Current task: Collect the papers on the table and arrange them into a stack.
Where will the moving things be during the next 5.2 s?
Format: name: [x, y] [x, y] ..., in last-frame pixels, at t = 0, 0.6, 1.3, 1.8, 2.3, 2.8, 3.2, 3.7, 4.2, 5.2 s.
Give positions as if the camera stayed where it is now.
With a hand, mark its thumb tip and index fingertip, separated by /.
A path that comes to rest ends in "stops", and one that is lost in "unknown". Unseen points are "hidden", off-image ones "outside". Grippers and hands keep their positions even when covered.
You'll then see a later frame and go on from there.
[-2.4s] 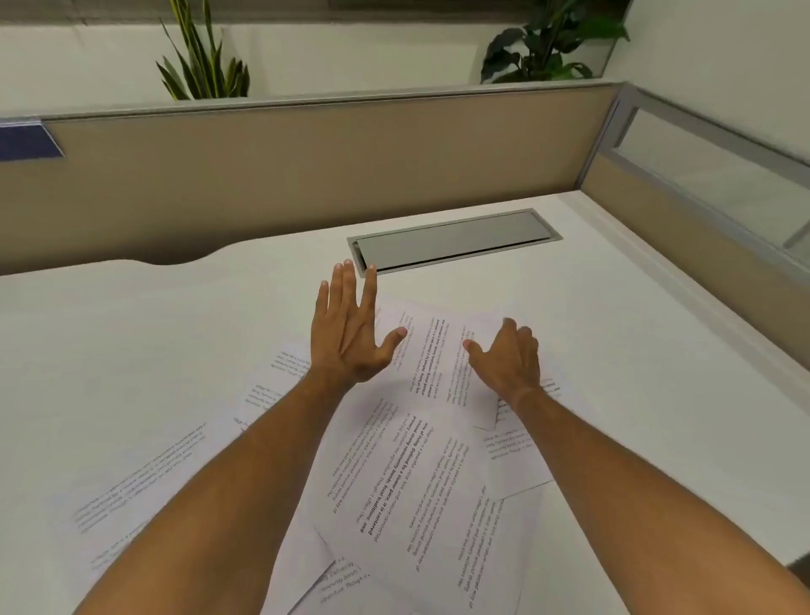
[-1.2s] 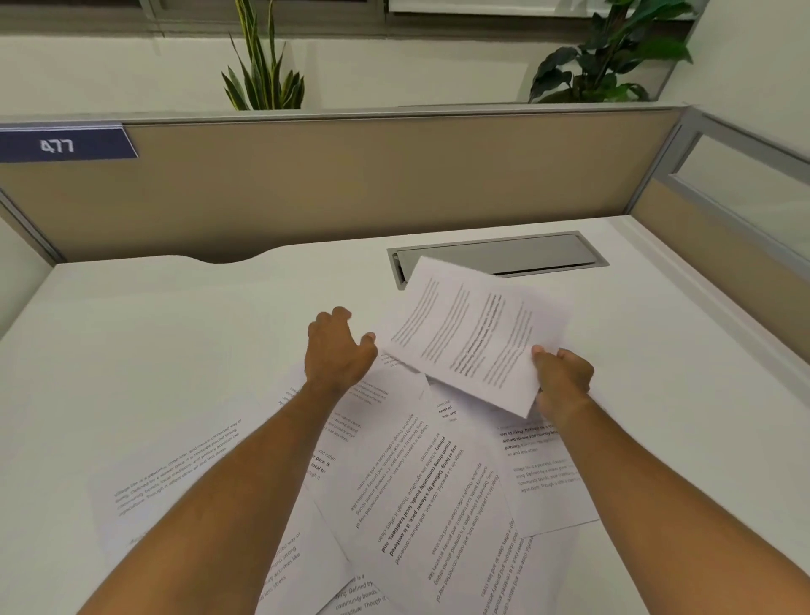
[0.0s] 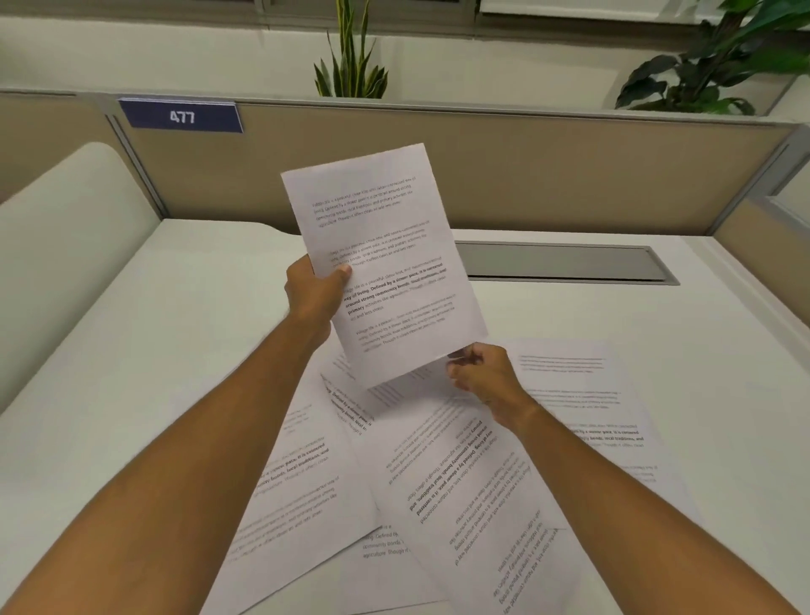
printed paper sheet: [383, 264] [295, 276] [295, 272] [291, 266] [295, 270] hidden hidden hidden hidden hidden
printed paper sheet: [380, 393] [380, 393] [381, 370] [432, 249] [364, 277] [357, 319] [345, 278] [335, 254] [368, 249] [433, 283]
printed paper sheet: [272, 488] [272, 488] [272, 488] [272, 488] [272, 488] [272, 488] [272, 488] [272, 488] [272, 488] [282, 473]
left hand: [345, 269]/[338, 255] [258, 273]/[250, 259] [256, 265]/[248, 251] [248, 255]/[241, 240] [278, 237]/[286, 242] [328, 281]/[325, 273] [311, 247]/[307, 237] [324, 221]/[333, 203] [319, 233]/[298, 221] [262, 442]/[182, 444]
right hand: [448, 370]/[447, 357] [403, 370]/[439, 342] [409, 364]/[428, 339] [479, 180]/[473, 174] [406, 195]/[407, 199] [394, 243]/[404, 239] [390, 277]/[387, 278] [387, 263]/[377, 260] [410, 266]/[415, 246] [466, 303]/[464, 291]

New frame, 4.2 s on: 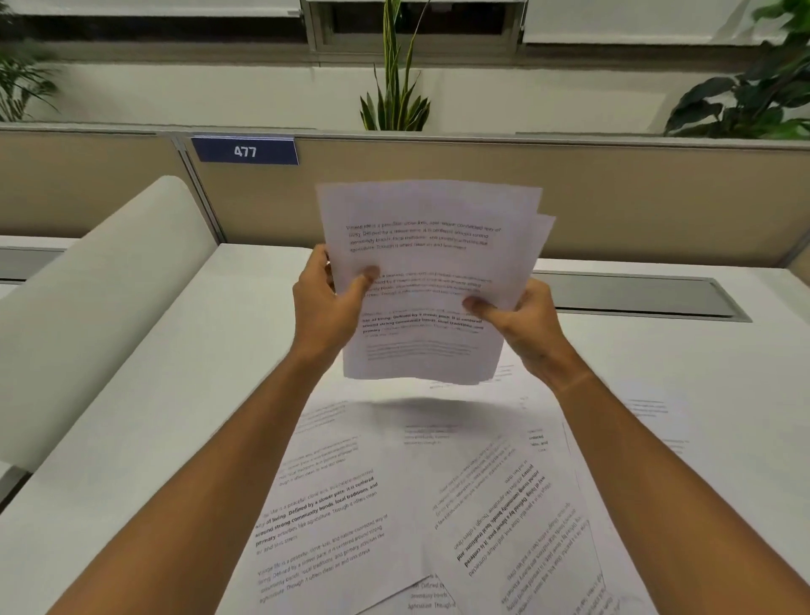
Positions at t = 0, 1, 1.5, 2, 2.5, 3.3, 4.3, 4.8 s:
printed paper sheet: [428, 287] [485, 316] [542, 318] [601, 315] [608, 322] [638, 286] [499, 395] [471, 439]
printed paper sheet: [327, 501] [330, 512] [399, 503] [488, 514] [484, 509] [551, 378] [428, 424] hidden
printed paper sheet: [424, 476] [424, 476] [424, 476] [424, 476] outside [443, 448] hidden hidden
left hand: [375, 267]/[355, 255] [306, 472]/[230, 469] [364, 454]/[350, 433] [447, 443]/[387, 422] [426, 438]/[395, 422] [430, 289]/[424, 282] [387, 355]/[384, 351] [433, 397]/[412, 376]
right hand: [463, 301]/[469, 279] [518, 338]/[516, 326] [575, 346]/[576, 333] [632, 347]/[633, 331] [641, 351]/[640, 336] [668, 334]/[664, 317] [549, 408]/[539, 393] [508, 432]/[519, 408]

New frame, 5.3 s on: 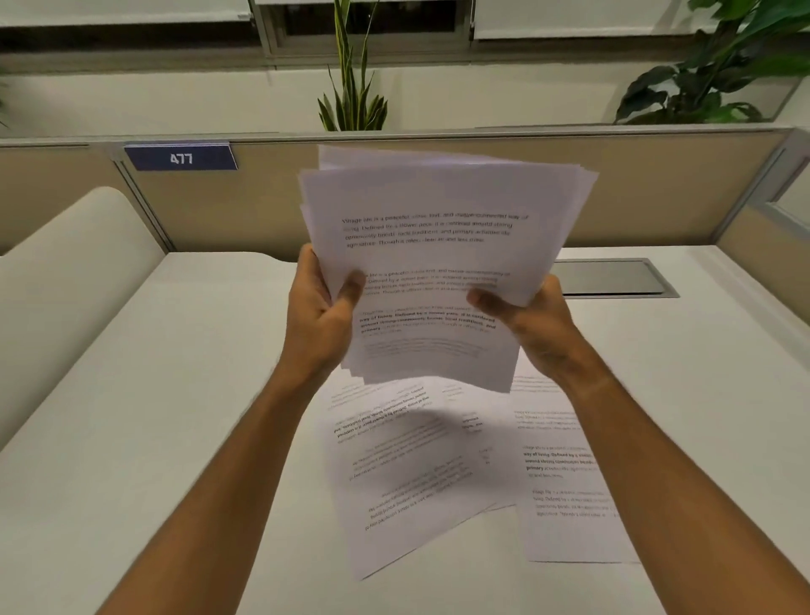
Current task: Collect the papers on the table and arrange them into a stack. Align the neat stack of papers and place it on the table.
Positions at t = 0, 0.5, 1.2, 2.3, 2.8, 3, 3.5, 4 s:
printed paper sheet: [437, 281] [496, 316] [620, 343] [742, 316] [721, 357] [699, 365] [643, 437] [589, 471]
printed paper sheet: [478, 437] [478, 437] [478, 437] [500, 407] [542, 488] [539, 492] [502, 469] [484, 448]
left hand: [364, 281]/[353, 256] [396, 314]/[393, 303] [460, 376]/[434, 333] [512, 335]/[504, 327] [553, 403]/[538, 363] [552, 401]/[536, 359] [542, 387]/[523, 363] [538, 338]/[523, 360]
right hand: [469, 302]/[472, 273] [528, 338]/[534, 323] [648, 364]/[654, 345] [762, 365]/[765, 341] [758, 396]/[759, 373] [745, 403]/[739, 381] [698, 449]/[679, 427] [636, 469]/[628, 444]

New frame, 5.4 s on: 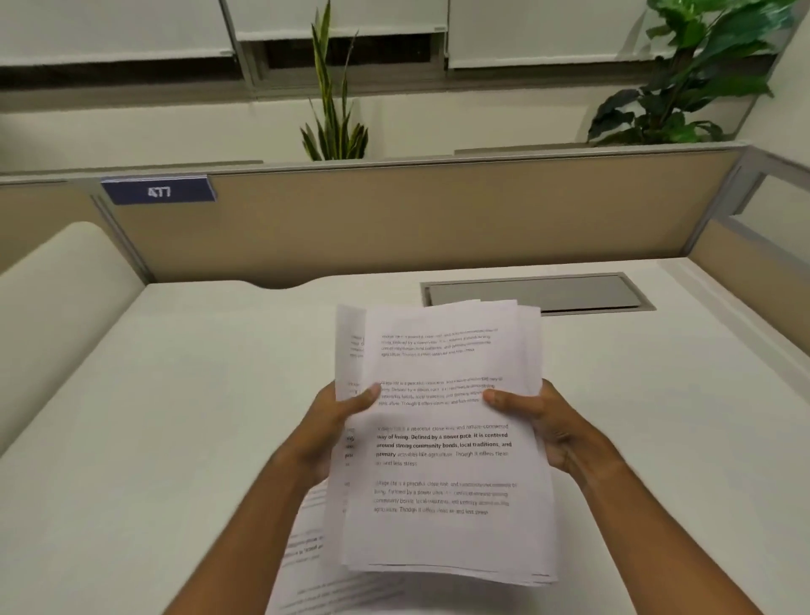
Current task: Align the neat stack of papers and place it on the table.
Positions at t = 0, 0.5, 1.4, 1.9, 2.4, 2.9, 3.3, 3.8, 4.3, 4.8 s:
printed paper sheet: [445, 437] [389, 390] [454, 353] [488, 348] [500, 338] [414, 417] [390, 424] [385, 406] [382, 323] [396, 360]
printed paper sheet: [310, 552] [310, 552] [310, 552] [348, 568] [358, 557] [334, 470] hidden hidden hidden hidden
left hand: [373, 389]/[384, 378] [351, 348]/[344, 333] [350, 415]/[343, 396] [374, 583]/[422, 546] [373, 481]/[375, 473] [314, 434]/[317, 440] [345, 411]/[340, 398] [328, 393]/[328, 380] [321, 338]/[311, 337] [335, 356]/[332, 350]
right hand: [481, 402]/[469, 379] [417, 354]/[423, 331] [490, 371]/[492, 357] [516, 373]/[521, 357] [525, 369]/[529, 354] [448, 423]/[448, 409] [426, 426]/[429, 410] [420, 395]/[415, 375] [432, 325]/[440, 308] [441, 357]/[443, 340]

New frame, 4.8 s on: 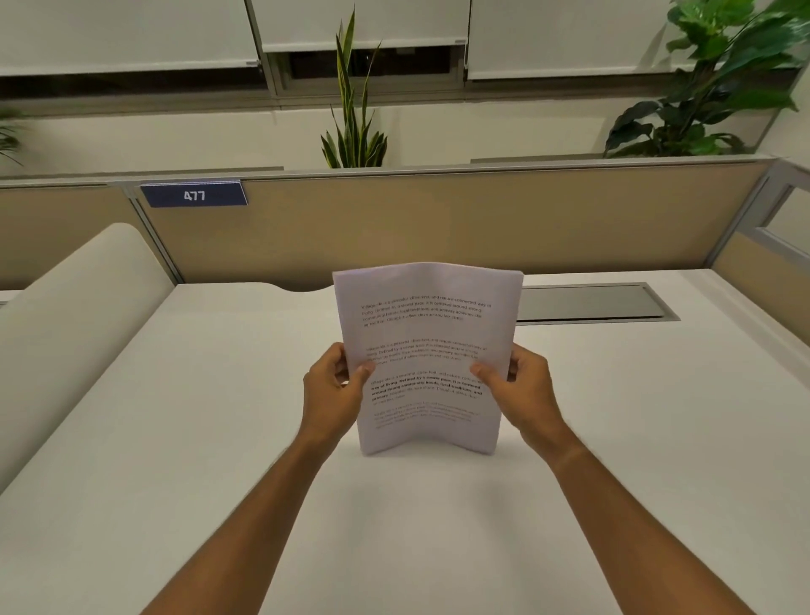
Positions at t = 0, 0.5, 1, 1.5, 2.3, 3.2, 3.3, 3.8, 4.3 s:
printed paper sheet: [428, 361] [392, 337] [418, 362] [417, 380] [442, 336] [428, 349] [428, 349] [428, 350] [391, 336]
left hand: [369, 357]/[366, 350] [353, 371]/[343, 351] [319, 354]/[318, 351] [337, 374]/[337, 359] [356, 398]/[353, 379] [358, 312]/[333, 259] [359, 305]/[343, 255] [368, 351]/[362, 325] [349, 371]/[348, 365]
right hand: [472, 360]/[474, 343] [468, 381]/[471, 365] [499, 361]/[501, 349] [497, 369]/[497, 354] [484, 346]/[483, 329] [481, 304]/[513, 246] [482, 295]/[504, 235] [480, 347]/[493, 311] [489, 361]/[489, 366]

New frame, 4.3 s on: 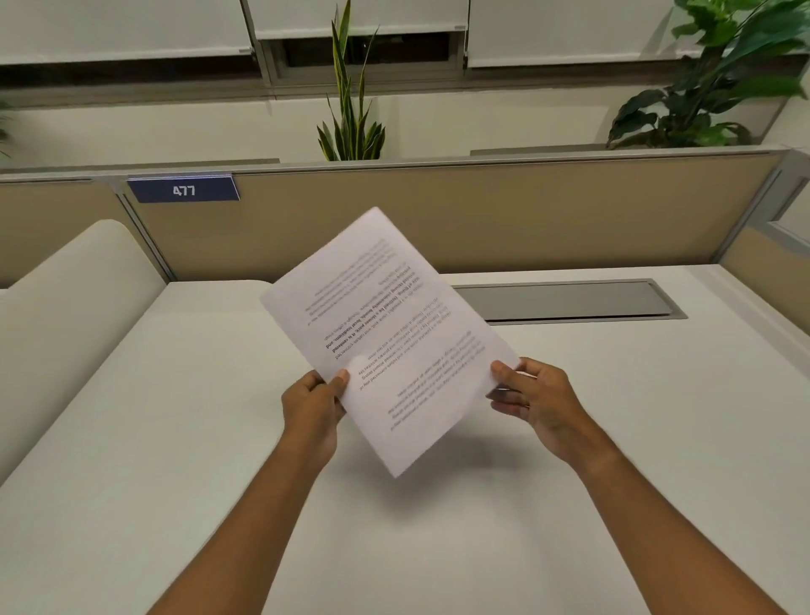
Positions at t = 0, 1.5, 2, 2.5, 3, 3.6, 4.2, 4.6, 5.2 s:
printed paper sheet: [390, 340] [402, 363] [433, 363] [421, 358] [423, 358] [420, 357] [425, 359] [422, 351] [400, 329]
left hand: [346, 376]/[345, 371] [335, 400]/[333, 387] [329, 388]/[332, 376] [355, 361]/[347, 356] [352, 304]/[338, 270] [341, 333]/[335, 294] [352, 387]/[363, 369] [357, 393]/[364, 385] [351, 352]/[351, 352]
right hand: [493, 367]/[492, 371] [504, 364]/[507, 367] [498, 350]/[494, 338] [480, 349]/[485, 332] [478, 289]/[479, 260] [495, 325]/[526, 274] [482, 392]/[480, 385] [483, 404]/[482, 393] [453, 359]/[455, 355]

